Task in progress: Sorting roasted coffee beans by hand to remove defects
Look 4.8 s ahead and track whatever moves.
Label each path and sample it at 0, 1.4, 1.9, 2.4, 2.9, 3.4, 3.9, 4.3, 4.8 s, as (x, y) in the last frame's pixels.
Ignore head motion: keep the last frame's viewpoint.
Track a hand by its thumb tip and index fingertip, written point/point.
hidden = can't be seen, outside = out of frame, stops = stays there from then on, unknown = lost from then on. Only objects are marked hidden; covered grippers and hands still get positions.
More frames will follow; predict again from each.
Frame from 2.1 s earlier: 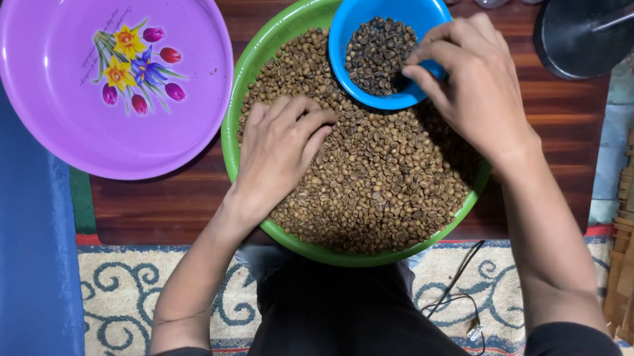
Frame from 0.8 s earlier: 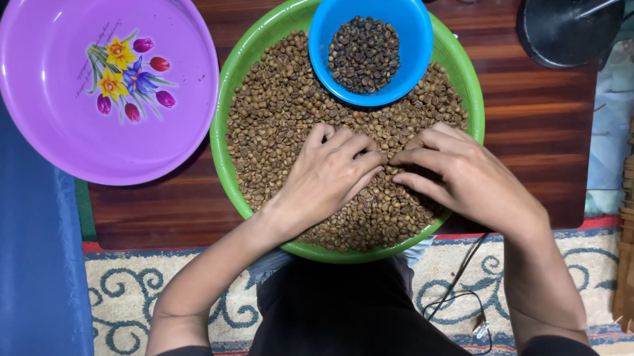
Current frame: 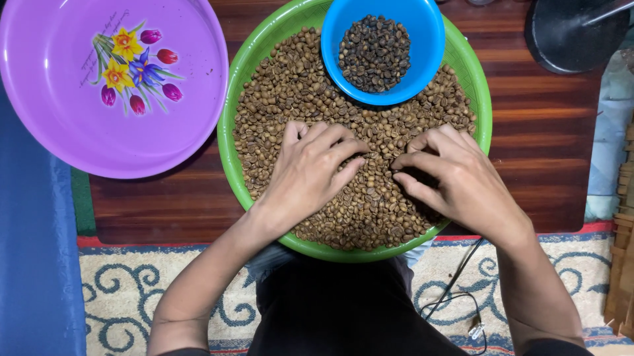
dark coffee bean: hidden hidden hidden (420, 163) (418, 156) (385, 94) (375, 69) hidden hidden
left hand: (363, 162)/(367, 148) (354, 60)/(352, 67) (395, 128)/(396, 108) (387, 176)/(383, 164) (376, 177)/(376, 162) (328, 161)/(331, 146) (299, 148)/(297, 138) (295, 132)/(290, 118) (301, 157)/(303, 131)
right hand: (395, 181)/(396, 167) (380, 78)/(388, 68) (425, 137)/(424, 124) (419, 174)/(421, 161) (419, 162)/(418, 154) (386, 100)/(391, 89) (378, 74)/(380, 68) (335, 116)/(332, 101) (330, 151)/(319, 137)

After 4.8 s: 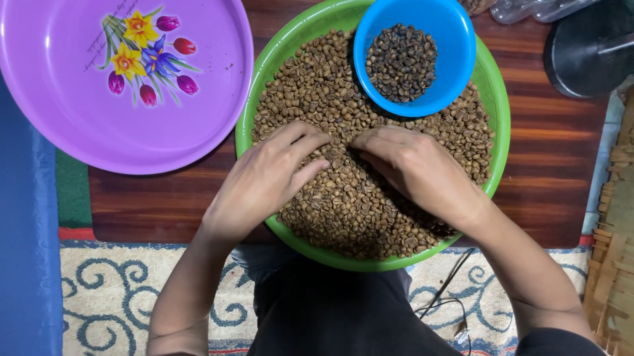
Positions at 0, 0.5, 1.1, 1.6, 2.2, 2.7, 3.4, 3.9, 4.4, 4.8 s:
left hand: (326, 165)/(329, 139) (311, 176)/(311, 147) (320, 203)/(322, 149) (334, 180)/(351, 142) (353, 193)/(341, 146) (349, 197)/(344, 177) (347, 180)/(350, 167) (344, 178)/(346, 168) (330, 174)/(336, 165) (340, 184)/(342, 180)
right hand: (359, 162)/(346, 147) (393, 166)/(385, 137) (447, 206)/(454, 152) (407, 190)/(392, 138) (416, 186)/(375, 168) (374, 213)/(372, 189) (367, 199)/(370, 179) (372, 196)/(371, 179) (362, 194)/(364, 173) (384, 189)/(384, 170)

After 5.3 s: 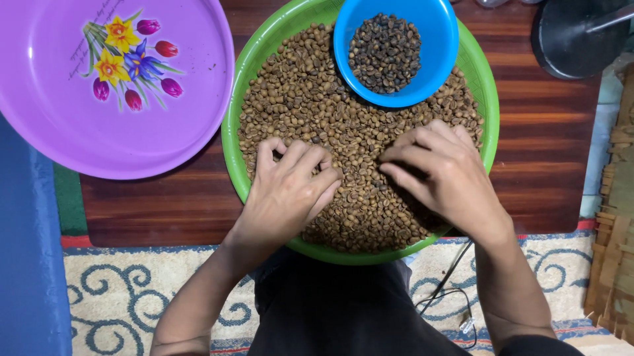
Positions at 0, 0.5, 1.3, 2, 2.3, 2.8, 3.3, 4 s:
left hand: (339, 178)/(333, 180) (369, 198)/(362, 175) (362, 187)/(357, 178) (341, 147)/(362, 144) (372, 149)/(365, 146) (386, 131)/(377, 119) (386, 67)/(370, 67) (382, 177)/(371, 167)
right hand: (382, 173)/(383, 158) (380, 194)/(375, 176) (384, 195)/(382, 180) (405, 79)/(400, 66) (398, 76)/(395, 71) (457, 122)/(450, 108) (435, 165)/(434, 152) (397, 192)/(394, 173)

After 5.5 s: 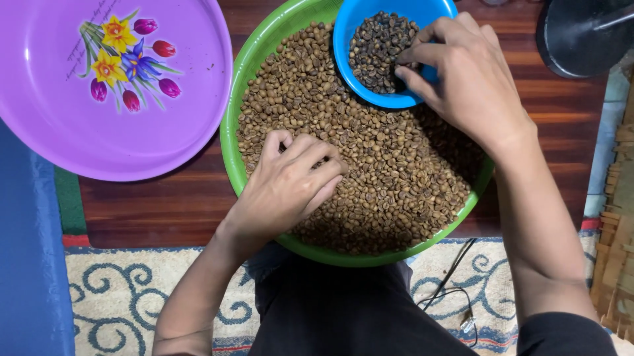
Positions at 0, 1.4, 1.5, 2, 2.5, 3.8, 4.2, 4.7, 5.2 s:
left hand: (340, 177)/(344, 168) (348, 147)/(348, 126) (344, 149)/(340, 136) (317, 147)/(318, 123) (336, 167)/(327, 122) (291, 167)/(288, 152) (303, 180)/(304, 164) (290, 119)/(288, 87) (359, 226)/(344, 138)
right hand: (396, 74)/(399, 60) (365, 152)/(377, 141) (366, 144)/(373, 127) (361, 143)/(366, 132) (395, 74)/(401, 62) (365, 164)/(359, 142) (333, 186)/(326, 161) (420, 188)/(411, 147) (414, 201)/(399, 132)

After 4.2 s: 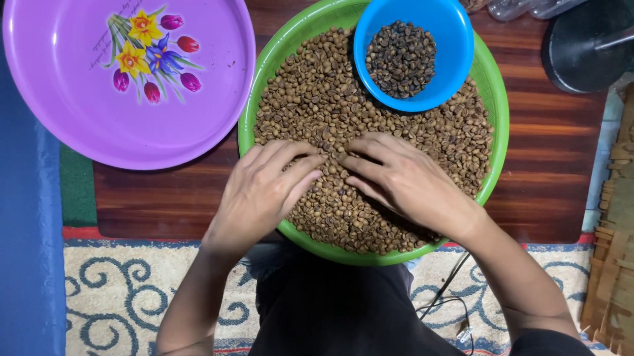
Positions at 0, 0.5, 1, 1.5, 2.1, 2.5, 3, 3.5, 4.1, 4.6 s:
left hand: (319, 175)/(321, 160) (308, 117)/(308, 86) (370, 224)/(360, 137) (348, 175)/(349, 131) (365, 239)/(369, 197) (360, 186)/(361, 160) (353, 192)/(354, 182) (347, 236)/(336, 229) (355, 239)/(345, 232) (360, 259)/(344, 240)
right hand: (348, 183)/(341, 159) (432, 187)/(425, 147) (423, 203)/(412, 134) (415, 182)/(371, 157) (378, 239)/(378, 193) (403, 187)/(398, 160) (401, 205)/(406, 191) (367, 236)/(370, 223) (365, 235)/(365, 225) (372, 239)/(368, 226)

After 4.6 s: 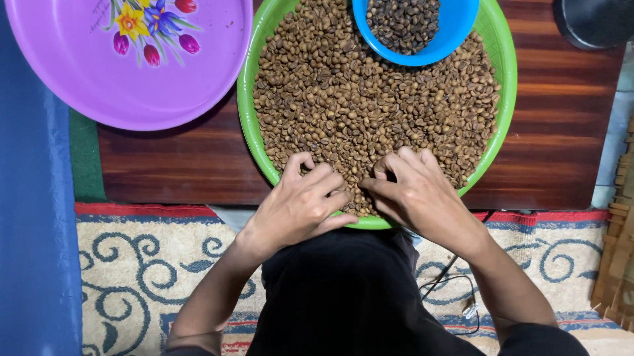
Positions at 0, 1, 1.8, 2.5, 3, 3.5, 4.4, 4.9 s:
left hand: (359, 217)/(344, 200) (324, 193)/(321, 179) (372, 187)/(360, 185) (345, 170)/(351, 163) (340, 165)/(346, 157) (331, 194)/(332, 194) (351, 190)/(353, 180) (354, 181)/(360, 172)
right hand: (373, 200)/(369, 187) (381, 173)/(378, 168) (404, 138)/(403, 129) (391, 188)/(390, 169) (384, 185)/(376, 174) (370, 183)/(369, 171) (377, 191)/(371, 185) (375, 184)/(379, 172)

